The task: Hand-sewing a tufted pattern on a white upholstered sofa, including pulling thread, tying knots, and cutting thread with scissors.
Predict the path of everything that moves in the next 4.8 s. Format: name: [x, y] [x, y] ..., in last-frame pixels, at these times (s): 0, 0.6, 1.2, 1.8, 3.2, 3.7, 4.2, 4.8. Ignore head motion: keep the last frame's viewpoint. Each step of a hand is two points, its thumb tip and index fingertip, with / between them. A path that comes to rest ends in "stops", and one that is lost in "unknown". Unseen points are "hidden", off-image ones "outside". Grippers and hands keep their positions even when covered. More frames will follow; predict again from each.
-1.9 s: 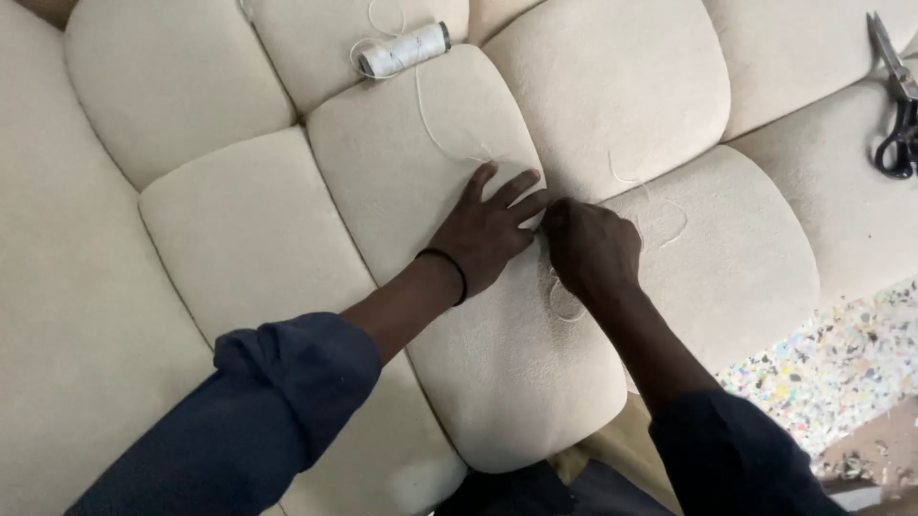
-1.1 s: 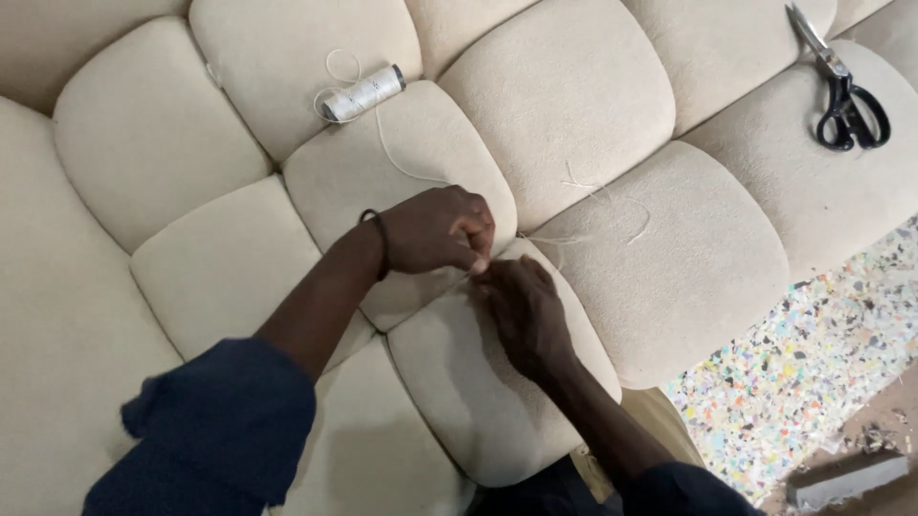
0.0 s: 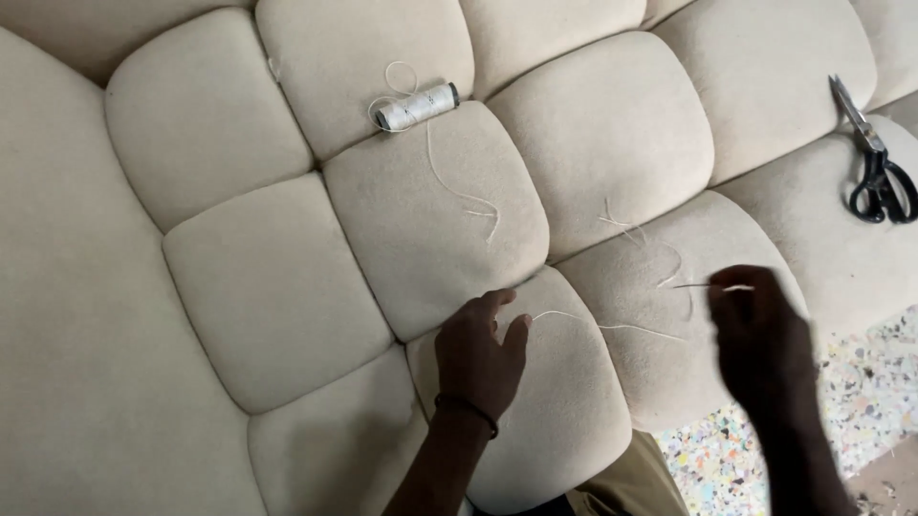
sewing needle with white thread: [645, 318] [596, 289] [569, 284] [571, 288] [565, 287] [546, 290] [542, 290] [540, 285]
left hand: [524, 315]/[512, 296] [542, 348]/[521, 320] [570, 357]/[517, 284] [559, 349]/[527, 291] [533, 346]/[496, 297] [543, 364]/[501, 307] [535, 351]/[499, 313] [538, 347]/[496, 315]
right hand: [720, 300]/[715, 285] [543, 264]/[563, 263] [558, 257]/[570, 263] [557, 281]/[559, 270] [555, 276]/[564, 287] [534, 272]/[545, 271] [537, 272]/[553, 277] [545, 285]/[556, 282]

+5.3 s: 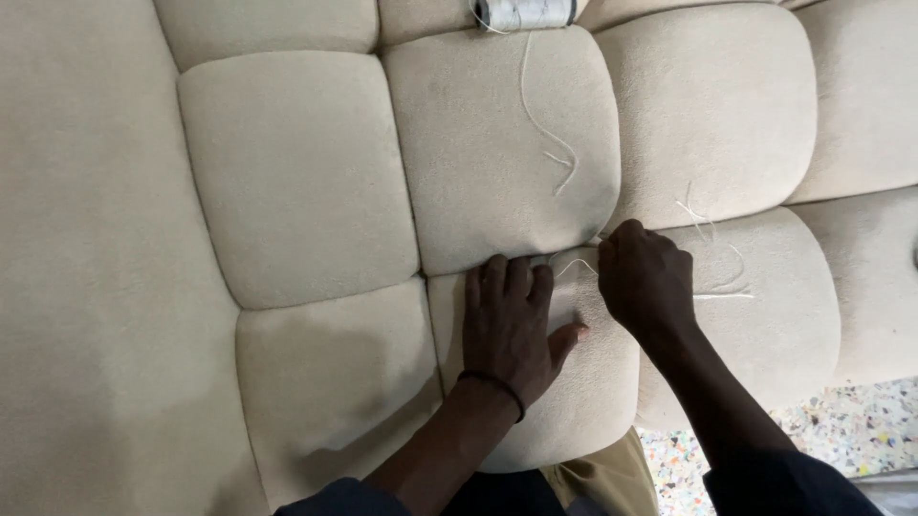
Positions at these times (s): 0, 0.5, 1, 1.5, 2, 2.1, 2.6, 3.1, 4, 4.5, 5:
sewing needle with white thread: [594, 262] [592, 259] [589, 256] [585, 249] [588, 249] [586, 249] [581, 245] [587, 263] [574, 264] stops
left hand: [580, 333]/[542, 278] [584, 329]/[545, 274] [583, 329]/[547, 272] [586, 340]/[555, 263] [587, 343]/[557, 261] [587, 341]/[558, 259] [593, 339]/[559, 254] [512, 265]/[533, 251] [520, 236]/[527, 239] [547, 243]/[530, 248] [532, 247]/[521, 250]
right hand: [608, 250]/[622, 258] [603, 240]/[615, 249] [598, 238]/[604, 241] [592, 237]/[603, 245] [597, 240]/[602, 244] [598, 244]/[606, 244] [587, 236]/[586, 235] [597, 239]/[596, 235] [584, 243]/[591, 248] [583, 236]/[582, 240] [512, 275]/[521, 252]

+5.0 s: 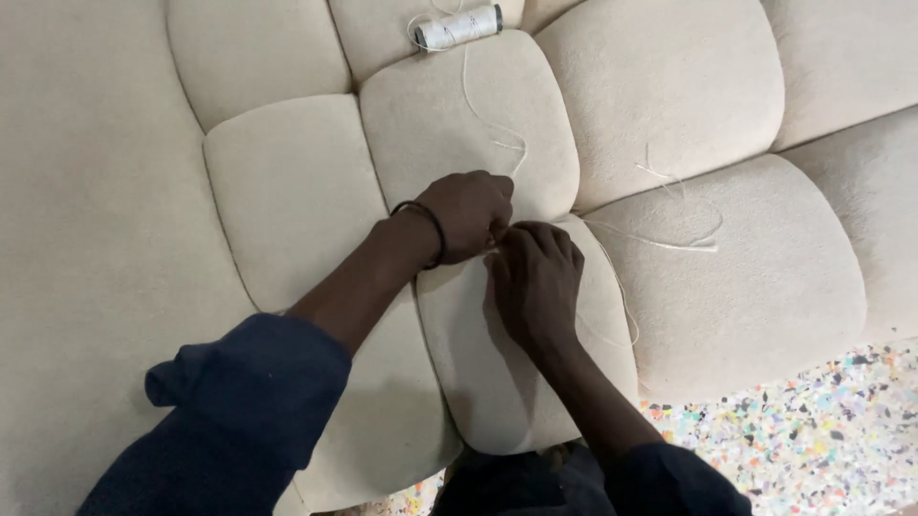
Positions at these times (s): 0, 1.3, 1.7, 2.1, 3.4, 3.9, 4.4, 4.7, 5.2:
sewing needle with white thread: [552, 236] [655, 171] [539, 237] [533, 244] [747, 299] [582, 309] [538, 267] [524, 244] [528, 253]
left hand: [506, 229]/[497, 233] [517, 205]/[501, 239] [475, 207]/[473, 237] [486, 253]/[479, 280] [557, 223]/[567, 236] [524, 266]/[526, 270] [525, 239]/[522, 245] [507, 237]/[507, 241] [498, 229]/[498, 240]
right hand: [490, 257]/[500, 236] outside [587, 233]/[569, 221] [548, 249]/[552, 241] unknown

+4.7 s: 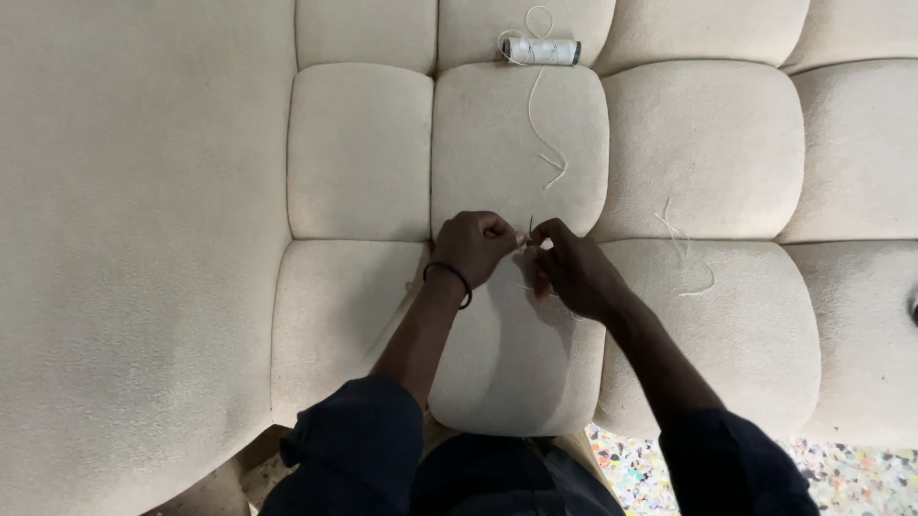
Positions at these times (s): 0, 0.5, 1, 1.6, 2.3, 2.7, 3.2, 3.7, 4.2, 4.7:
sewing needle with white thread: [528, 247] [529, 253] [589, 284] [555, 247] [537, 234] [528, 231] [539, 232] stops
left hand: [516, 235]/[514, 241] [510, 226]/[507, 237] [501, 219]/[498, 228] [509, 216]/[502, 228] [501, 204]/[482, 208] [550, 297]/[553, 258] [526, 258]/[532, 252] [526, 240]/[527, 243] stops
right hand: [533, 257]/[531, 250] [542, 225]/[536, 223] [770, 296]/[775, 289] [589, 245]/[585, 223] [561, 240]/[561, 240] [551, 255]/[558, 244] [553, 255]/[566, 261] [538, 270]/[549, 255] [546, 262]/[556, 264] [550, 254]/[556, 261]

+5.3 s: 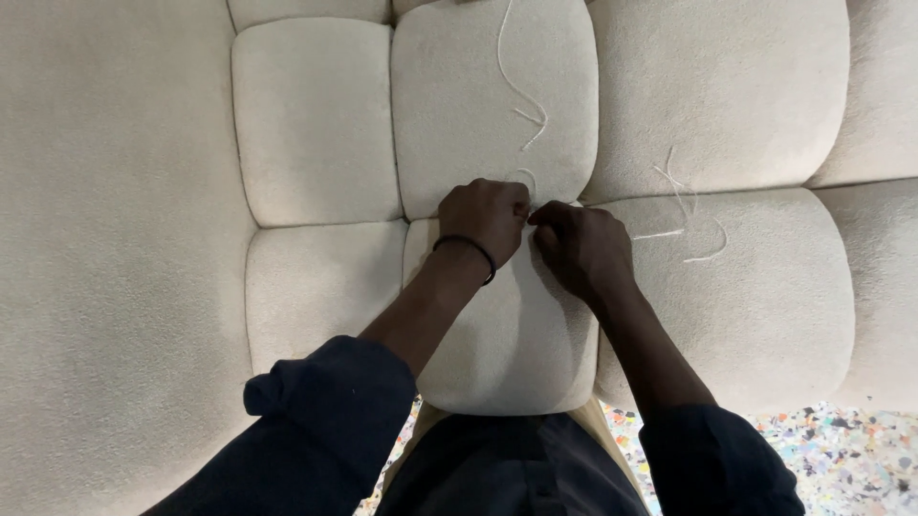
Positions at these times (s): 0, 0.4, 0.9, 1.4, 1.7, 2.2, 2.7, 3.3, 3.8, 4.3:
sewing needle with white thread: [531, 209] [532, 209] [540, 216] [533, 210] [527, 208] [538, 209] [575, 212] stops
left hand: [514, 211]/[519, 217] [509, 211]/[512, 213] [510, 209]/[512, 211] [510, 209]/[512, 213] [513, 211]/[512, 212] [507, 205]/[509, 210] [501, 211]/[501, 218] [498, 216]/[502, 224] [487, 225]/[503, 228] [508, 213]/[497, 233]
right hand: [540, 226]/[546, 233] [551, 225]/[548, 214] [596, 247]/[589, 230] [538, 210]/[542, 196] [528, 211]/[536, 209] [555, 205]/[569, 215] [638, 221]/[645, 232] [629, 222]/[639, 222] [623, 221]/[636, 224] [621, 219]/[636, 222]

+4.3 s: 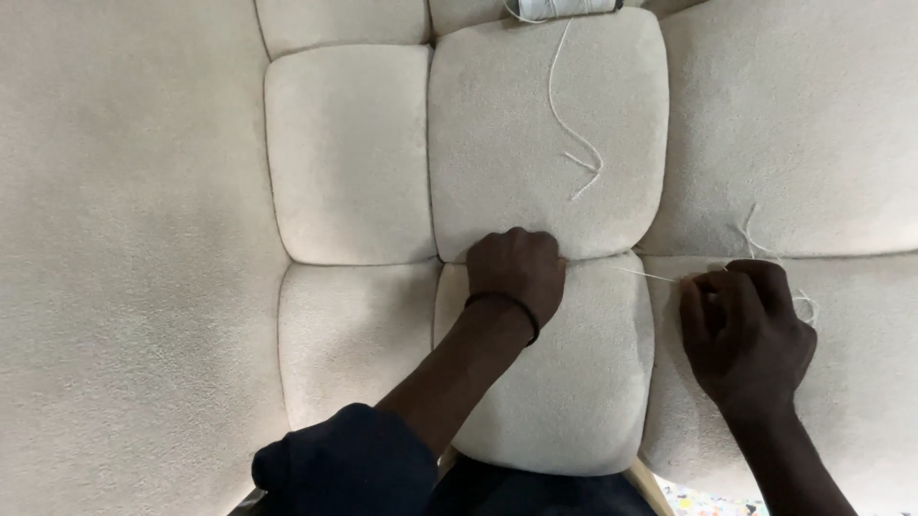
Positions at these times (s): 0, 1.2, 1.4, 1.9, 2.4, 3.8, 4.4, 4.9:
sewing needle with white thread: [631, 271] [653, 306] [660, 330] [617, 343] [586, 339] [570, 312] [627, 345] [610, 346]
left hand: [554, 261]/[541, 281] [551, 259]/[552, 247] [560, 253]/[560, 243] [557, 244]/[555, 232] [553, 244]/[555, 245] [559, 291]/[552, 298] [553, 286]/[528, 273] [559, 272]/[543, 234]
right hand: [687, 279]/[705, 284] [715, 342]/[726, 335] [715, 374]/[723, 367] [639, 433]/[646, 431] [587, 430]/[594, 447] [607, 345]/[606, 299] outside unknown

